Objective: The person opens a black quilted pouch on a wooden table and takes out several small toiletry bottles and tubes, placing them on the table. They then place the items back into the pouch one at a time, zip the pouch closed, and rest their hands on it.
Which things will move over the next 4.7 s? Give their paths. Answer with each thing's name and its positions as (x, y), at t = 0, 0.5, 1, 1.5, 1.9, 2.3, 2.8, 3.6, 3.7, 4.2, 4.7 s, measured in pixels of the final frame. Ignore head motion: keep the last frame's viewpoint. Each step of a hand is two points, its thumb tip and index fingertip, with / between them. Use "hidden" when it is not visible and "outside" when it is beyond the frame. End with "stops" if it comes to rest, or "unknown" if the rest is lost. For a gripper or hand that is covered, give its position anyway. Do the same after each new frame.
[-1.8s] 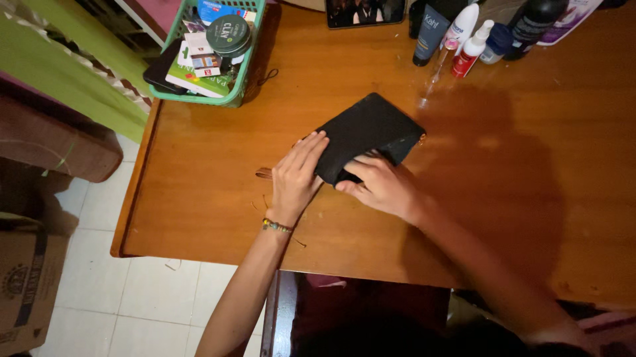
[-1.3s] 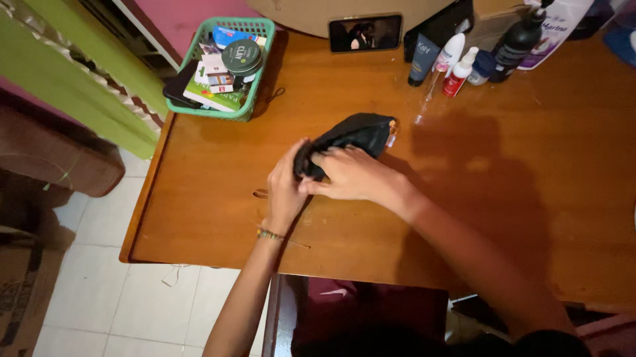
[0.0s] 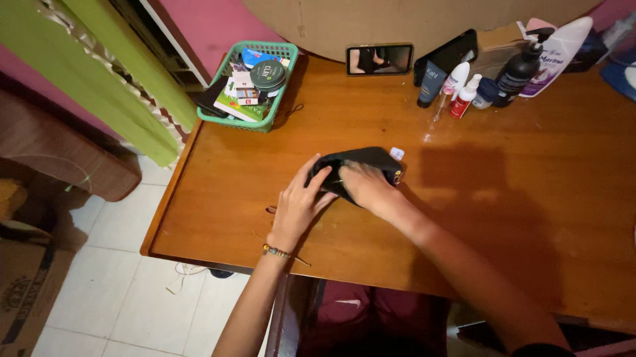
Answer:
black and brown quilted pouch: (360, 167) (361, 167) (359, 170) (357, 171) (356, 173) (336, 174) (352, 161) (358, 163) (359, 164) (359, 164) (345, 165)
slim clear bottle with pink cap: (439, 111) (439, 111) (439, 111) (437, 104) (433, 102) (347, 152) (319, 167) stops
red spray bottle with white top: (465, 97) (465, 97) (465, 97) (465, 97) (465, 97) (465, 97) (465, 97) (465, 97) (465, 97) (467, 85) (348, 156)
left hand: (335, 192)/(328, 165) (328, 193)/(320, 166) (326, 189)/(318, 165) (323, 183)/(313, 160) (325, 184)/(316, 164) (325, 179)/(311, 161) (329, 177)/(312, 154) stops
right hand: (345, 182)/(343, 172) (326, 176)/(324, 171) (338, 184)/(330, 180) (451, 93)/(451, 72) (432, 99)/(438, 86) (368, 165)/(367, 146) (329, 168)/(324, 161) (475, 87)/(484, 72) (468, 93)/(485, 78) (462, 94)/(477, 90) (363, 167)/(368, 145)

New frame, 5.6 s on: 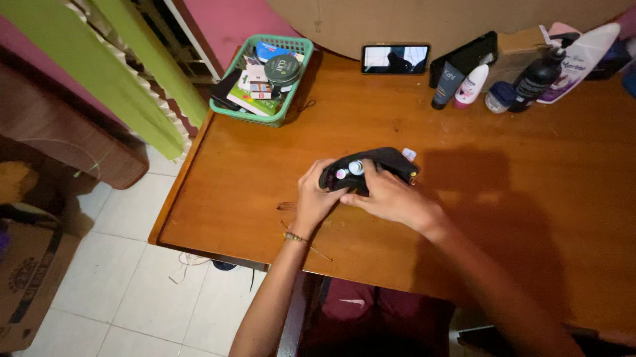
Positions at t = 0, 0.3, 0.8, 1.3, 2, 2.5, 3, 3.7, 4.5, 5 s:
dark blue-grey Kahf tube: (446, 85) (446, 85) (446, 85) (445, 80) (434, 109) (386, 178) stops
right hand: (344, 198)/(361, 168) (344, 199)/(368, 165) (434, 117)/(437, 112) (446, 81)/(458, 61) (464, 95)/(456, 91) (410, 198)/(392, 177) (397, 195)/(382, 175) (439, 145)/(433, 138) (454, 92)/(486, 63) (459, 86)/(493, 58)

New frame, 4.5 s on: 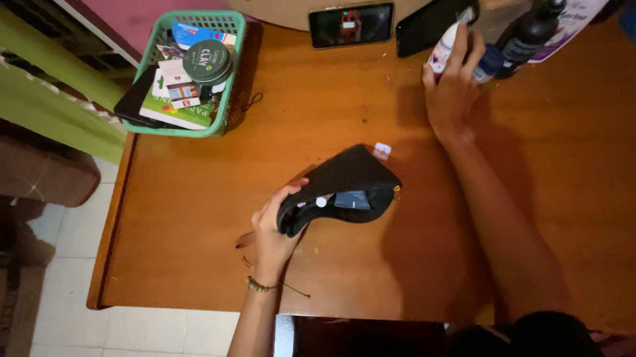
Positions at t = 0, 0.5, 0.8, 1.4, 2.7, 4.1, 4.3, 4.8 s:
black and brown quilted pouch: (342, 189) (342, 188) (341, 188) (339, 191) (335, 194) (340, 201) (341, 217) (338, 226)
white and pink roll-on deodorant: (444, 50) (448, 45) (447, 52) (436, 89) (357, 192) (373, 175) hidden hidden
left hand: (312, 209)/(298, 187) (312, 208)/(297, 187) (314, 209)/(298, 187) (313, 209)/(296, 188) (314, 214)/(300, 191) (333, 257)/(337, 231) (364, 295)/(356, 261) (379, 164)/(375, 157)
right hand: (429, 67)/(465, 26) (434, 58)/(473, 19) (433, 58)/(468, 23) (421, 99)/(455, 61) (372, 210)/(365, 189) (373, 183)/(369, 170) (373, 187)/(364, 177) (377, 167)/(374, 152)

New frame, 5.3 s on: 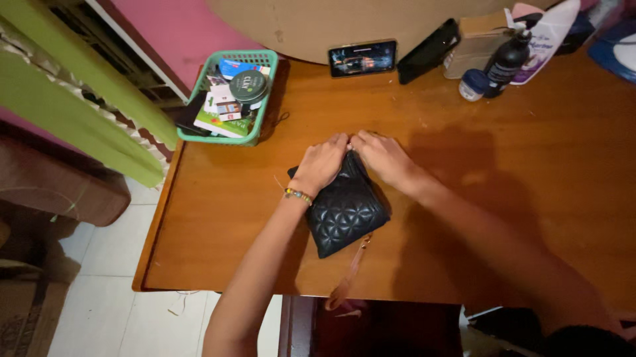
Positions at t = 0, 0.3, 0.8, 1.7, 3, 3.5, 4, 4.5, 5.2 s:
black and brown quilted pouch: (342, 204) (336, 200) (335, 200) (345, 193) (336, 183) (335, 180) (322, 158) (360, 161) (350, 182)
left hand: (346, 147)/(343, 140) (342, 144)/(342, 142) (343, 139)/(341, 144) (336, 132)/(333, 136) (371, 161)/(360, 158) (357, 144)/(346, 145) (361, 202)/(338, 165) (327, 173)/(329, 155) (297, 176)/(289, 171)
right hand: (358, 149)/(358, 145) (350, 148)/(353, 145) (353, 151)/(349, 146) (359, 161)/(357, 156) (393, 177)/(384, 171) (396, 172)/(387, 166) (369, 185)/(364, 180) (403, 147)/(426, 118) (389, 160)/(393, 148)

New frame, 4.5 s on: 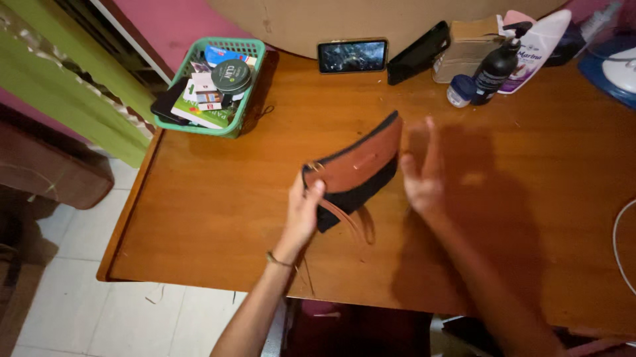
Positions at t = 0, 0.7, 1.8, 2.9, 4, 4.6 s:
black and brown quilted pouch: (354, 171) (342, 191) (366, 183) (359, 170) (336, 169) (310, 181)
left hand: (319, 182)/(322, 163) (288, 182)/(281, 176) (317, 196)/(306, 178) (320, 192)/(296, 166) (285, 178)/(281, 170) (306, 212)/(270, 166)
right hand: (399, 159)/(424, 131) (385, 171)/(390, 158) (299, 207)/(304, 179) (296, 175)/(308, 171) (402, 140)/(411, 141) (349, 170)/(344, 158)

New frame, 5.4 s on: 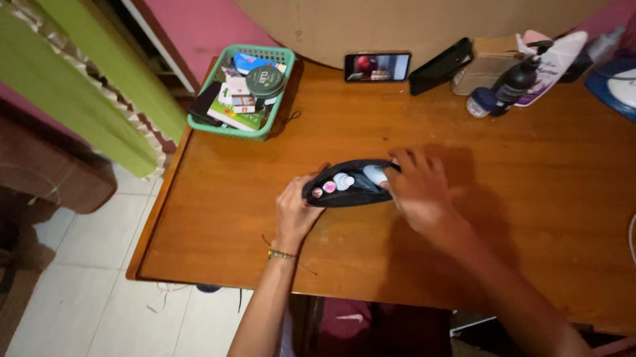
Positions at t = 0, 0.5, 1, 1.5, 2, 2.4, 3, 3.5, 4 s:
dark blue-grey Kahf tube: (365, 184) (365, 184) (365, 184) (365, 184) (365, 184) (365, 184) (365, 184) (365, 184) (379, 189)
white and pink roll-on deodorant: (376, 176) (433, 151) (470, 176) (458, 177) (441, 124) (439, 95) stops
right hand: (382, 189)/(388, 173) (466, 131)/(463, 127) (486, 164)/(486, 161) (445, 192)/(462, 177) (432, 143)/(441, 132) (429, 116)/(442, 101) (434, 133)/(456, 113) (384, 182)/(394, 170) (384, 194)/(386, 181)

